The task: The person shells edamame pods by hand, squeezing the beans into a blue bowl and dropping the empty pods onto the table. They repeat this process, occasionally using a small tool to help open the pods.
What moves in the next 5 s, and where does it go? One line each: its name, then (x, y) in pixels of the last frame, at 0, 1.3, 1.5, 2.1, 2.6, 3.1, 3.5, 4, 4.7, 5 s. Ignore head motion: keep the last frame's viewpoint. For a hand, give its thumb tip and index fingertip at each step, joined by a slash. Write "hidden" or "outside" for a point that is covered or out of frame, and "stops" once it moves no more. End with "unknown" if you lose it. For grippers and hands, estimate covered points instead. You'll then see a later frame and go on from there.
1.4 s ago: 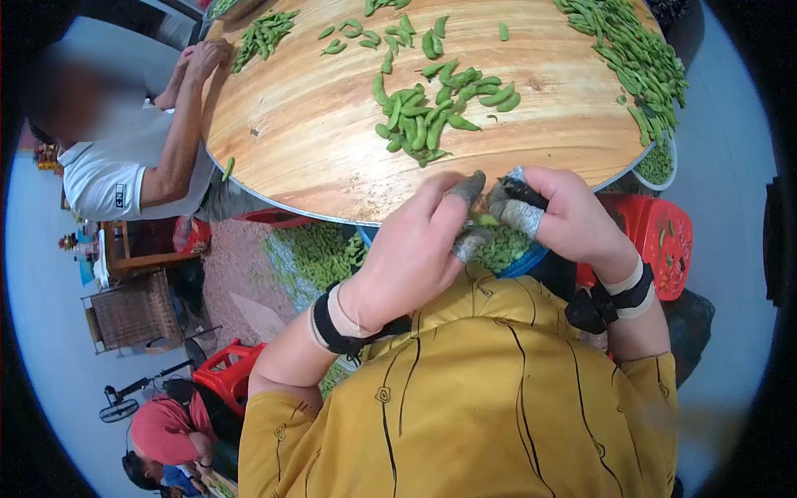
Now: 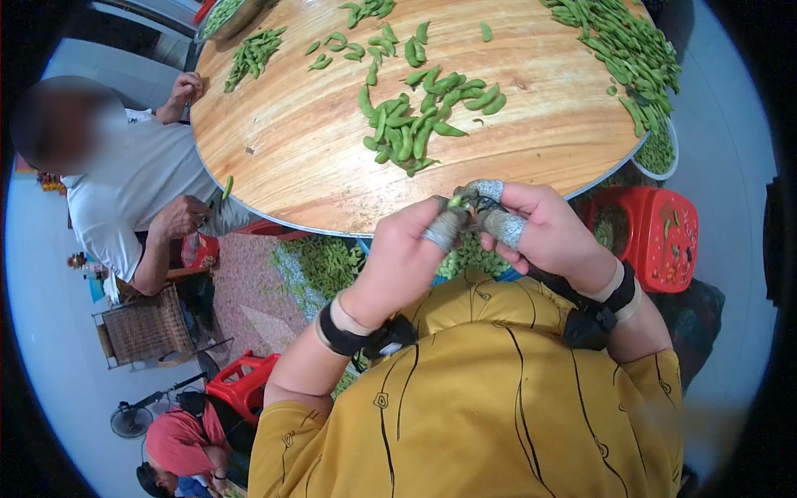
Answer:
small black shelling tool: (488, 205) (489, 237) (483, 213) (488, 202) (491, 225) (491, 205) (462, 214) (448, 231) (460, 145) (478, 195)
green edamame pod: (457, 202) (437, 225) (442, 235) (450, 230) (440, 217) (462, 271) (438, 281) (416, 288) hidden hidden
green edamame pod: (450, 129) (450, 129) (450, 129) (450, 129) (450, 129) (450, 129) (450, 129) (450, 129) (466, 186) (473, 211)
left hand: (453, 226)/(450, 218) (421, 248)/(430, 253) (422, 251)/(432, 243) (445, 247)/(456, 253) (430, 207)/(442, 216) (436, 241)/(434, 239) (416, 242)/(430, 262) (395, 261)/(405, 265) (371, 251)/(372, 233) (447, 239)/(456, 233)
right hand: (486, 221)/(459, 200) (478, 256)/(471, 240) (464, 234)/(453, 217) (465, 227)/(460, 231) (463, 246)/(454, 224) (465, 230)/(456, 220) (445, 248)/(440, 229) (437, 254)/(438, 239) (452, 154)/(464, 144) (460, 215)/(453, 217)

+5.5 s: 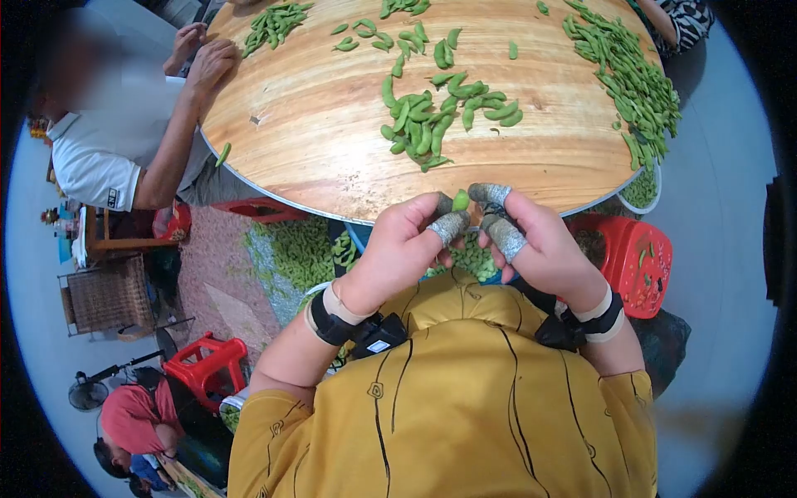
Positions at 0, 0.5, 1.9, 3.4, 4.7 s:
small black shelling tool: (494, 213) (498, 210) (493, 219) (521, 193) (506, 202)
green edamame pod: (461, 202) (476, 214) (459, 224) hidden hidden
green edamame pod: (468, 117) (468, 117) (468, 117) (475, 219) (469, 187)
left hand: (459, 223)/(467, 223) (451, 237)/(461, 223) (429, 225)/(444, 235) (463, 201)/(477, 216) (457, 195)/(475, 197)
right hand: (499, 232)/(473, 196) (496, 224)/(472, 206) (475, 231)/(480, 218) (487, 211)/(491, 180) (494, 211)/(473, 181)

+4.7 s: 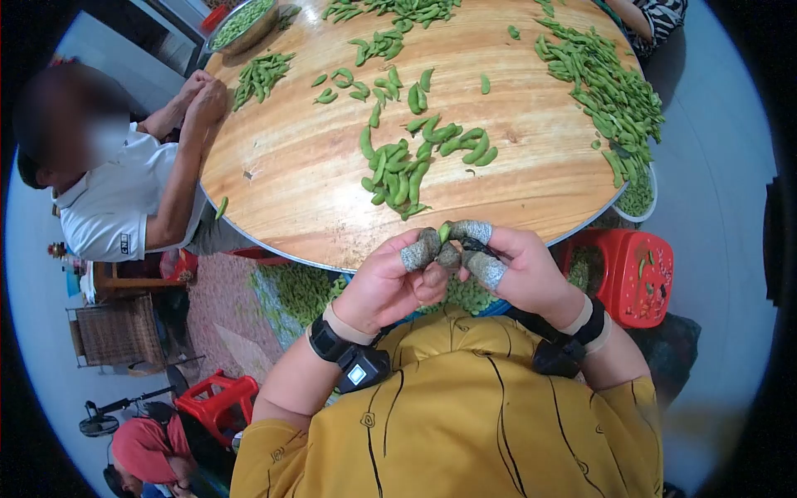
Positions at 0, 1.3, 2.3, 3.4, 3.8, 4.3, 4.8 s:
small black shelling tool: (477, 247) (496, 244) (507, 152) (480, 227) (476, 222) (469, 229) (469, 228)
green edamame pod: (445, 233) (464, 253) hidden hidden hidden hidden hidden
green edamame pod: (487, 157) (487, 157) (487, 156) (453, 216) (458, 221) (447, 234) (453, 229)
left hand: (428, 246)/(447, 245) (441, 243)/(455, 250) (310, 308)/(298, 301) (443, 233)/(452, 223) (440, 238)/(447, 227) (447, 249)/(445, 228) (444, 252)/(442, 239)
right hand: (466, 256)/(444, 229) (477, 259)/(461, 231) (504, 163)/(508, 151) (487, 250)/(457, 210) (482, 241)/(455, 216) (472, 245)/(446, 232) (483, 250)/(457, 236)

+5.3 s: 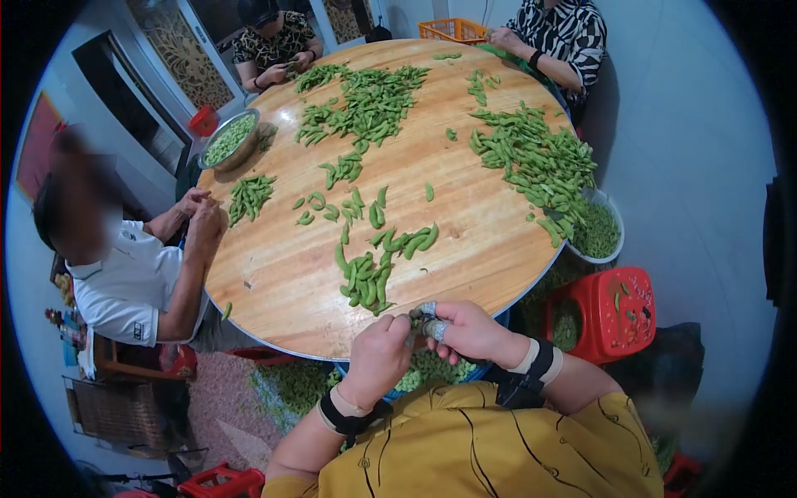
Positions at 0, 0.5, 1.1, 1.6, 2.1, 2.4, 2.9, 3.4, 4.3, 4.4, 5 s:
small black shelling tool: (430, 310) (439, 306) (444, 320) (439, 308) (445, 312) (451, 335) (430, 233) (445, 254) (439, 324) (437, 325) (435, 330)
green edamame pod: (416, 320) (421, 319) (426, 338) (417, 324) (412, 311) (420, 350) (388, 358) hidden hidden hidden hidden
green edamame pod: (430, 238) (430, 238) (430, 238) (430, 238) (430, 238) (430, 238) (425, 248) (433, 264) (419, 319) (420, 318) (425, 331)
left hand: (404, 341)/(405, 331) (417, 336)/(423, 334) (424, 345)/(430, 353) (415, 335)/(423, 335) (407, 323)/(414, 313) (410, 359)/(421, 346) (386, 368)/(395, 350) (353, 391)/(352, 378) (413, 339)/(418, 330) (417, 338)/(420, 330) (416, 350)/(420, 343)
right hand: (429, 330)/(411, 324) (430, 322)/(425, 324) (433, 342)/(432, 338) (430, 328)/(426, 320) (437, 322)/(445, 312) (444, 346)/(450, 337) (430, 245)/(436, 233) (435, 268)/(444, 260) (442, 340)/(422, 317) (443, 343)/(420, 317) (438, 338)/(417, 335)

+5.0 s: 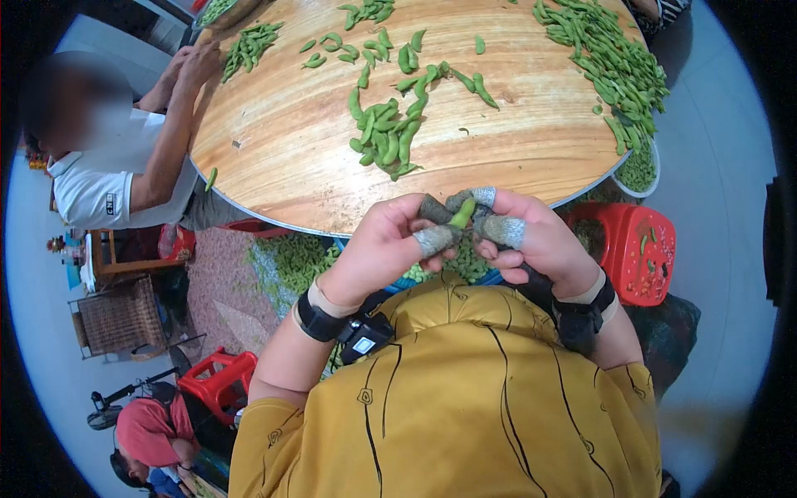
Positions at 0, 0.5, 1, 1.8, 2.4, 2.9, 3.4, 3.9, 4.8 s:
small black shelling tool: (481, 214) (481, 222) (476, 238) (472, 259) (458, 279) (500, 90) (495, 191) (494, 201) (485, 206)
green edamame pod: (463, 213) (454, 221) (459, 249) (445, 267) (373, 272) hidden hidden hidden hidden
green edamame pod: (484, 92) (484, 92) (484, 92) (484, 92) (484, 92) (485, 94) (430, 167) (465, 189) (464, 206)
left hand: (448, 237)/(455, 228) (432, 226)/(453, 229) (431, 265)/(437, 255) (424, 286)/(436, 279) (351, 292)/(351, 288) (402, 256)/(396, 250) (432, 200)/(450, 195) (448, 229)/(469, 207) (439, 234)/(446, 217)
right hand: (483, 226)/(455, 216) (483, 231)/(455, 216) (469, 260)/(474, 239) (465, 271)/(468, 254) (455, 288)/(451, 273) (492, 103)/(503, 94) (480, 207)/(467, 184) (497, 225)/(469, 187) (483, 225)/(457, 205)

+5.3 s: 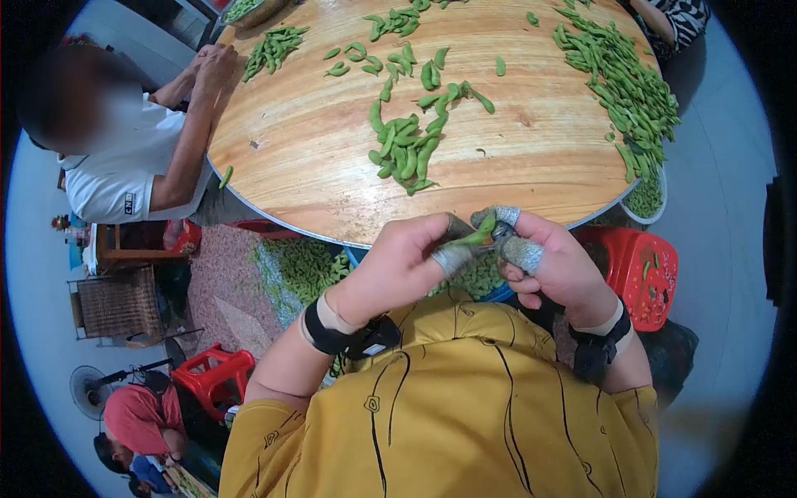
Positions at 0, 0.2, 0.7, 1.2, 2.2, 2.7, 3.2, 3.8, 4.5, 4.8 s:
small black shelling tool: (503, 232) (499, 225) (516, 225) (483, 251) (474, 264) (468, 275) (465, 274) (505, 137) (531, 216) (522, 210)
green edamame pod: (479, 232) (480, 218) (476, 230) (462, 262) (442, 276) (438, 280) hidden hidden hidden hidden
green edamame pod: (483, 101) (483, 101) (483, 101) (483, 101) (483, 101) (483, 101) (483, 101) (483, 101) (502, 236) (482, 211)
left hand: (468, 253)/(469, 247) (447, 249)/(458, 232) (451, 253)/(474, 241) (426, 293)/(444, 276) (433, 296)/(446, 297) (422, 306)/(433, 303) (435, 301)/(441, 290) (313, 294)/(313, 280) (465, 259)/(481, 242) (478, 235)/(488, 232)
right hand: (503, 250)/(475, 229) (500, 246)/(473, 223) (491, 240)/(494, 212) (470, 275)/(484, 254) (465, 278)/(469, 262) (455, 295)/(452, 275) (466, 294)/(475, 279) (497, 150)/(500, 139) (512, 248)/(514, 225) (509, 240)/(498, 214)

